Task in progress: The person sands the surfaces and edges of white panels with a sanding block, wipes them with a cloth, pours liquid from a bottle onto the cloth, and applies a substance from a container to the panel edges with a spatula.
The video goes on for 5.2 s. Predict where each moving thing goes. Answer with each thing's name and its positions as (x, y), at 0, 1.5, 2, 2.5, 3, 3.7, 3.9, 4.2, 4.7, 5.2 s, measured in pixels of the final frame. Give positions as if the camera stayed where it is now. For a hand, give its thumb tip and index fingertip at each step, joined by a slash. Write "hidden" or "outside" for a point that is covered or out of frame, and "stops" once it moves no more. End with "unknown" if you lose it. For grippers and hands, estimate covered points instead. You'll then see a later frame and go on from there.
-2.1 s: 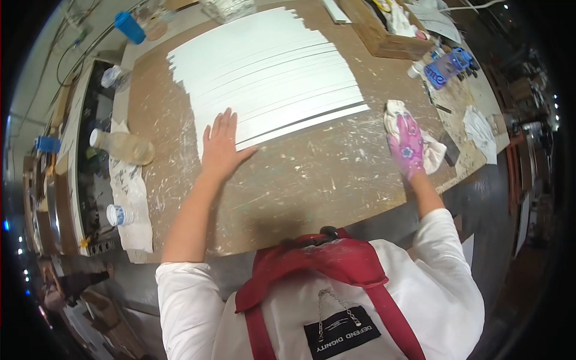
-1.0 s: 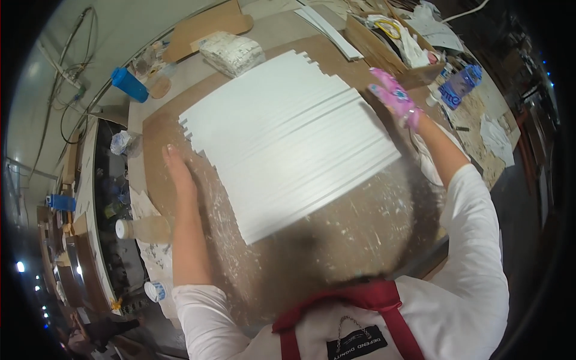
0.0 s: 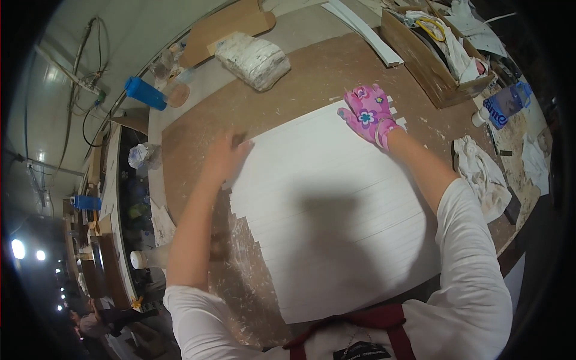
set of white panel strips: (333, 207) (340, 190) (342, 190) (347, 190) (346, 188) (344, 186) (343, 191) (343, 189) (346, 212) (346, 208)
white wrapped brick: (253, 61) (266, 69) (265, 89) stops
left hand: (250, 144)/(238, 131) (290, 99)/(252, 83) (222, 157)/(227, 149) (228, 151)/(229, 142) (226, 151)/(229, 144) (238, 179)/(235, 169) (231, 197)/(230, 184) (254, 212)/(253, 199) (234, 266)/(241, 245) (254, 265)/(253, 246)
right hand: (342, 110)/(350, 97) (353, 100)/(356, 88) (390, 77)/(386, 77) (399, 85)/(389, 75) (400, 85)/(391, 78) (427, 110)/(413, 105) (443, 123)/(428, 110) (446, 169)/(437, 155) (471, 190)/(456, 178) (439, 216)/(439, 193)

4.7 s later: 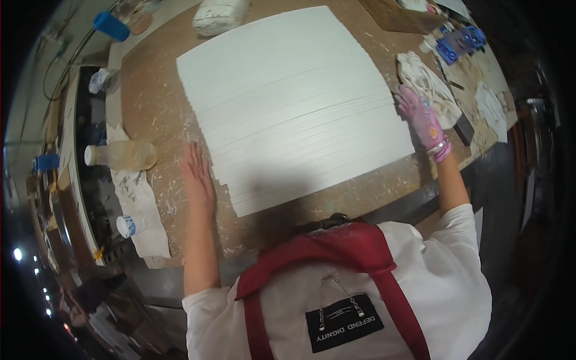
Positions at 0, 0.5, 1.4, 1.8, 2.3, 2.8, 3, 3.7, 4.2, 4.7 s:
set of white panel strips: (292, 108) (300, 106) (307, 107) (310, 107) (299, 110) (304, 102) (302, 97) (304, 101) (307, 104) hidden
dark gray sanding block: (464, 130) (464, 130) (477, 130) (423, 104) (421, 108) (381, 89) (391, 118) (405, 59) (353, 43) (363, 58)
left hand: (183, 157)/(190, 142) (203, 156)/(202, 142) unknown
right hand: (416, 94)/(401, 87) (385, 112)/(385, 95) (468, 130)/(480, 120) (419, 110)/(425, 99) (412, 116)/(424, 102) (372, 107)/(380, 82) (380, 137)/(384, 111) (397, 73)/(399, 54) (354, 55)/(362, 38) (359, 67)/(370, 46)

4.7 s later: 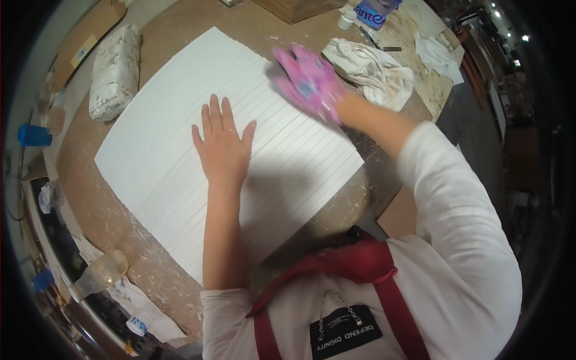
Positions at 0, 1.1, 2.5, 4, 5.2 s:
dark gray sanding block: (279, 72) (322, 100) (215, 36) (222, 36) (219, 24)
right hand: (278, 85)/(283, 53) (319, 113)/(319, 78) (216, 41)/(220, 17) (224, 46)/(228, 26) (223, 47)/(224, 26)

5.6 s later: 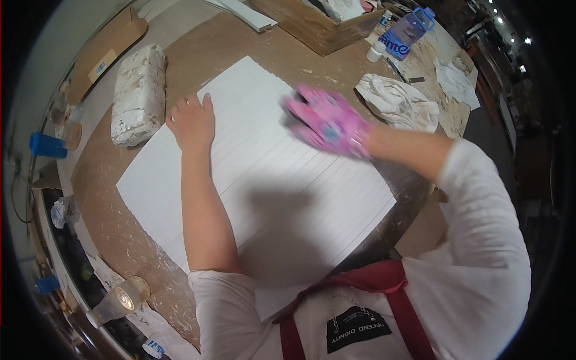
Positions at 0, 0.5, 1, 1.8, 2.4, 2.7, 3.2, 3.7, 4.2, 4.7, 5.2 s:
set of white panel strips: (261, 175) (267, 175) (261, 182) (265, 201) (239, 204) (231, 223) (238, 223) (233, 225) (235, 226) (240, 224) (235, 228)
dark gray sanding block: (293, 110) (295, 86) (359, 76) (363, 173) (336, 146) (317, 172) (291, 172) (285, 205) (289, 207) (287, 202) (287, 202)
left hand: (208, 97)/(194, 96) (212, 93)/(198, 91) (204, 96)/(185, 86) (317, 257)/(309, 225) (322, 235)/(312, 203) (282, 275)/(250, 261) (303, 253)/(277, 239) (255, 270)/(216, 269) (296, 260)/(271, 254) (298, 264)/(271, 259) (299, 269)/(272, 264)
right hand: (298, 133)/(290, 101) (297, 108)/(297, 77) (359, 97)/(352, 76) (365, 178)/(364, 146) (345, 153)/(335, 125) (326, 178)/(307, 153) (301, 186)/(282, 154) (289, 220)/(268, 196) (295, 223)/(276, 192) (299, 210)/(278, 188) (301, 210)/(279, 190)

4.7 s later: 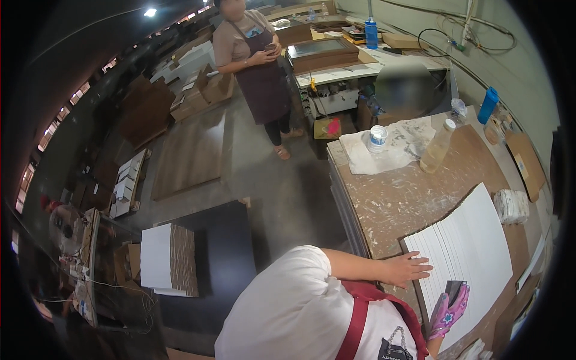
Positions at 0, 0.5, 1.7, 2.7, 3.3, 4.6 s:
dark gray sanding block: (455, 291) (455, 291) (453, 292) (423, 223) (406, 214) (426, 202)
left hand: (403, 291)/(428, 274) (402, 290)/(427, 274) (402, 287)/(426, 272) (423, 310)/(439, 305) (427, 312)/(439, 307) (418, 318)/(439, 306)
right hand: (448, 298)/(465, 287) (446, 299)/(464, 287) (446, 299)/(464, 288) (411, 241)/(413, 221) (401, 232)/(401, 213) (421, 214)/(426, 200)

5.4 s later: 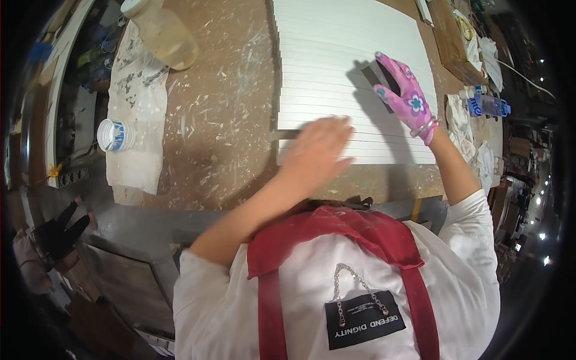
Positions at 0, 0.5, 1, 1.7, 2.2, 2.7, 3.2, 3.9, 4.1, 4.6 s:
dark gray sanding block: (380, 79) (450, 87) (443, 137) (246, 65) (281, 94) (384, 62) (311, 77) (294, 18) (340, 73) (325, 60)
left hand: (348, 161)/(347, 125) (359, 165)/(367, 121) (286, 130)/(267, 97) (372, 164)/(378, 130) (371, 164)/(375, 132) (292, 118)/(269, 85) (365, 151)/(359, 120) (341, 126)/(346, 98) (332, 94)/(335, 60) (328, 79)/(327, 54)
right hand: (374, 89)/(378, 58) (447, 91)/(451, 75) (442, 140)/(449, 126) (259, 88)/(240, 63) (281, 124)/(255, 99) (369, 69)/(373, 45) (310, 95)/(296, 68) (293, 38)/(298, 8) (336, 79)/(335, 54) (401, 101)/(407, 81)

